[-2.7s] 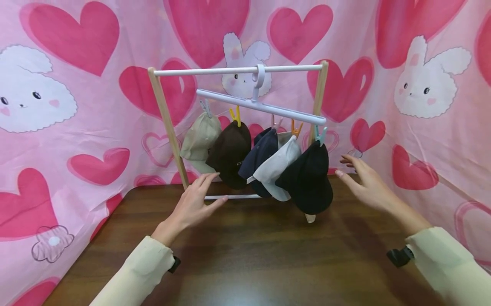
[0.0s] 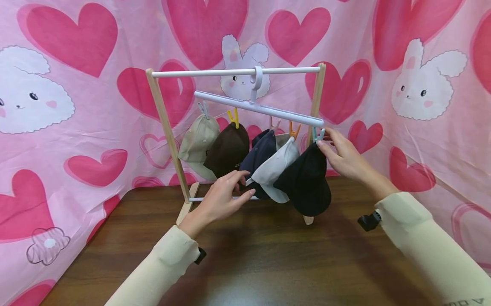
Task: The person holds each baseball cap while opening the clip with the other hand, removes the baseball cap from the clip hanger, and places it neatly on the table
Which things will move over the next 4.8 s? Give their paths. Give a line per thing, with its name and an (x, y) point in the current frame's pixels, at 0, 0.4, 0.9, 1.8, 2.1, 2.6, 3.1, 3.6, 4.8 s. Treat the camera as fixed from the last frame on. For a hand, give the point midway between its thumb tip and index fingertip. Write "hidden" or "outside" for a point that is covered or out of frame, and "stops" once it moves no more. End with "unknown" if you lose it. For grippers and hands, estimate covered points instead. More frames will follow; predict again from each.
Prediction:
left hand: (252, 184) (260, 188) (272, 193) (281, 202) (286, 202) (285, 198) (290, 196) stops

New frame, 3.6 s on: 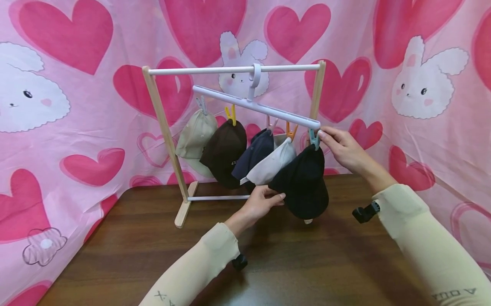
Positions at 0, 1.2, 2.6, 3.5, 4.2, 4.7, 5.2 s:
left hand: (287, 196) (285, 194) (291, 207) (291, 207) (289, 208) (287, 209) (286, 213)

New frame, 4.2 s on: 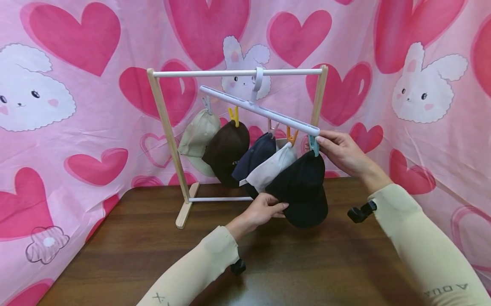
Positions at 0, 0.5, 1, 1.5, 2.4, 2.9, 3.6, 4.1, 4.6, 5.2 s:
black baseball cap: (303, 189) (302, 190) (302, 193) (303, 200) (310, 204) (313, 205) (318, 209) (322, 212) (324, 215) (328, 218)
teal clip: (315, 146) (316, 145) (316, 145) (319, 141) (320, 139) (321, 137) (323, 132) stops
left hand: (289, 210) (287, 211) (287, 215) (286, 221) (294, 222) (298, 223) (302, 227) (306, 230) (307, 227) (310, 233)
right hand: (315, 137) (316, 135) (318, 133) (321, 130) (322, 127) (324, 126) (320, 136) stops

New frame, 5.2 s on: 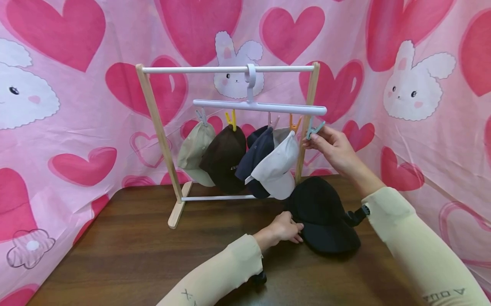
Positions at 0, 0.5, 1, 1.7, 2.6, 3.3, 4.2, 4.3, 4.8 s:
teal clip: (314, 130) (315, 129) (313, 129) (314, 129) (318, 120) (318, 120) hidden hidden hidden
left hand: (304, 231) (299, 224) (287, 215) (276, 199) (273, 188) (273, 183) stops
right hand: (309, 135) (311, 135) (310, 137) (310, 140) (303, 131) (301, 127) (296, 121) stops

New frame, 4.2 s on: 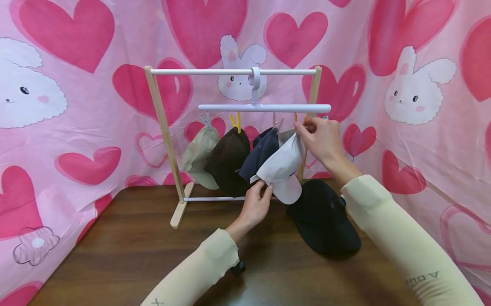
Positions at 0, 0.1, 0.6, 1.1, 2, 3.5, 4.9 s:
white baseball cap: (283, 167) (283, 167) (284, 168) (284, 169) (284, 171) (283, 173) (282, 191)
left hand: (275, 185) (276, 185) (275, 185) (275, 187) (275, 184) (273, 185) (268, 201)

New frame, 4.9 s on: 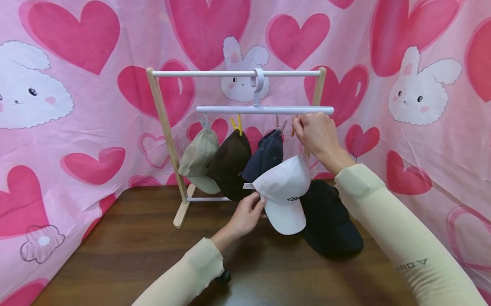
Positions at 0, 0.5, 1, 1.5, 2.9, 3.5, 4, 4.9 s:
white baseball cap: (284, 191) (288, 203) (290, 215) (293, 226) (317, 255) stops
navy baseball cap: (265, 156) (265, 156) (265, 156) (265, 156) (265, 156) (265, 156) (265, 156) (261, 169)
left hand: (270, 202) (272, 211) (271, 222) (272, 234) (281, 253) (265, 217) (265, 194) (262, 194)

